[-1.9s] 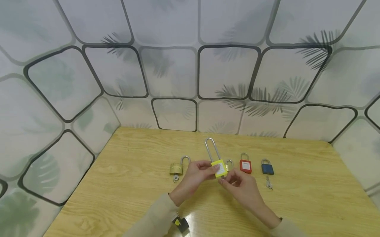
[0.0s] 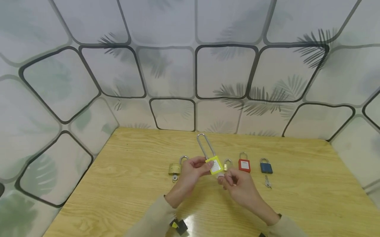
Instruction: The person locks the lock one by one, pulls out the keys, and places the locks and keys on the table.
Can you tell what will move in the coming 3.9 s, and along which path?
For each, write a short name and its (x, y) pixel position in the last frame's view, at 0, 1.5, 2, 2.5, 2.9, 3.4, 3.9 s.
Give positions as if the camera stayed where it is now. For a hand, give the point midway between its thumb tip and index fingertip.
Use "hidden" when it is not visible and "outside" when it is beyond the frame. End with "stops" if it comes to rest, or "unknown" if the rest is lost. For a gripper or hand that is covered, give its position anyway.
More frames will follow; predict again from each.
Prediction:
yellow long-shackle padlock: (214, 164) (192, 156) (192, 157) (204, 160) (210, 163) stops
silver square-headed key: (221, 175) hidden hidden (212, 185) stops
left hand: (212, 162) (191, 153) (191, 155) (202, 157) (208, 159) (211, 163) (207, 155)
right hand: (225, 182) (210, 184) (210, 184) (233, 167) (245, 162) (247, 164) (244, 166)

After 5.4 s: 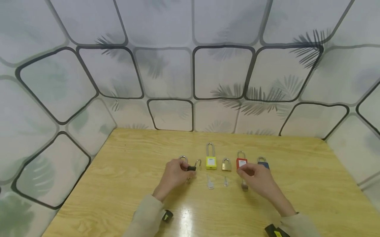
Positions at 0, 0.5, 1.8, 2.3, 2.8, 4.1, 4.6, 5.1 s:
small black padlock: (192, 169) (203, 172) (214, 181) stops
small key with ring: (189, 180) (202, 182) (212, 191) (212, 192) (213, 190) hidden (213, 192) (213, 192)
left hand: (193, 171) (203, 176) (213, 184) (214, 185) (213, 181) stops
right hand: (237, 170) (225, 167) (218, 170) (215, 173) (214, 172) (212, 176) stops

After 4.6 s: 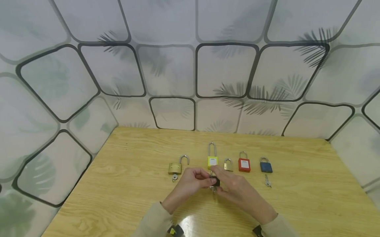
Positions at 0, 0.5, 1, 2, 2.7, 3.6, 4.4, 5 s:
small black padlock: (216, 181) (216, 180) (214, 178) (210, 169) (211, 171) (198, 162) (181, 155) (171, 158)
small key with ring: (214, 191) (215, 191) (214, 187) (212, 177) (214, 179) (215, 179) (201, 180) (199, 183)
left hand: (214, 180) (215, 179) (214, 177) (210, 167) (213, 171) (200, 161) (182, 154) (173, 157)
right hand: (214, 178) (215, 177) (214, 175) (212, 179) (213, 179) (216, 184) (202, 183) (198, 184)

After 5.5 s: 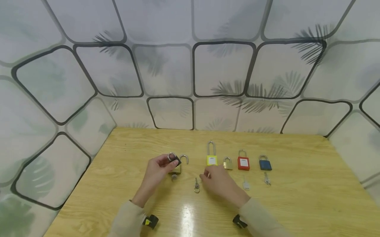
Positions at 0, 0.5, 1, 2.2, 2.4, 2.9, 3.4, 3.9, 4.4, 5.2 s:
small black padlock: (175, 161) (193, 164) (196, 164) stops
large brass padlock: (176, 169) (176, 169) (176, 169) (176, 169) (176, 169) (176, 167) (177, 168) (177, 166) (178, 167) (186, 161)
silver round-headed key: (174, 177) (174, 177) (174, 177) (174, 177) (174, 177) (175, 178) (175, 177) (174, 175) (175, 176) (184, 170)
left hand: (178, 160) (196, 163) (200, 160) (194, 157) (184, 157) (175, 172) (174, 171) (176, 167) (175, 169) (187, 162)
right hand: (202, 178) (221, 169) (227, 168) (230, 174) (231, 175) (233, 176) (234, 178) (233, 179) (233, 180) (231, 173)

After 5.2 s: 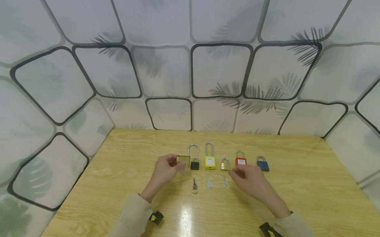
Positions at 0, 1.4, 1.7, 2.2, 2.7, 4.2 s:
large brass padlock: (183, 161) (208, 174) (211, 176) (214, 178) (214, 179) (209, 176)
silver round-headed key: (182, 170) (207, 185) hidden hidden hidden (209, 187)
left hand: (185, 163) (208, 176) (211, 177) (214, 179) (214, 181) (211, 177)
right hand: (229, 173) (222, 161) (221, 158) (216, 159) (214, 161) (212, 170)

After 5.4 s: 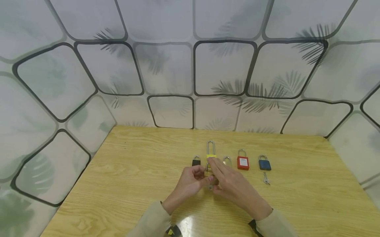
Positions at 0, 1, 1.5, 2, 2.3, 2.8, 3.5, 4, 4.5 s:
large brass padlock: (210, 176) (209, 176) (209, 174) (207, 173) (205, 168) stops
silver round-headed key: (210, 188) (210, 188) (209, 186) (209, 182) (208, 179) (208, 176) stops
left hand: (213, 177) (213, 178) (212, 177) (208, 174) (206, 169) (204, 165) stops
right hand: (213, 171) (211, 173) (211, 172) (211, 169) (213, 169) (211, 178) stops

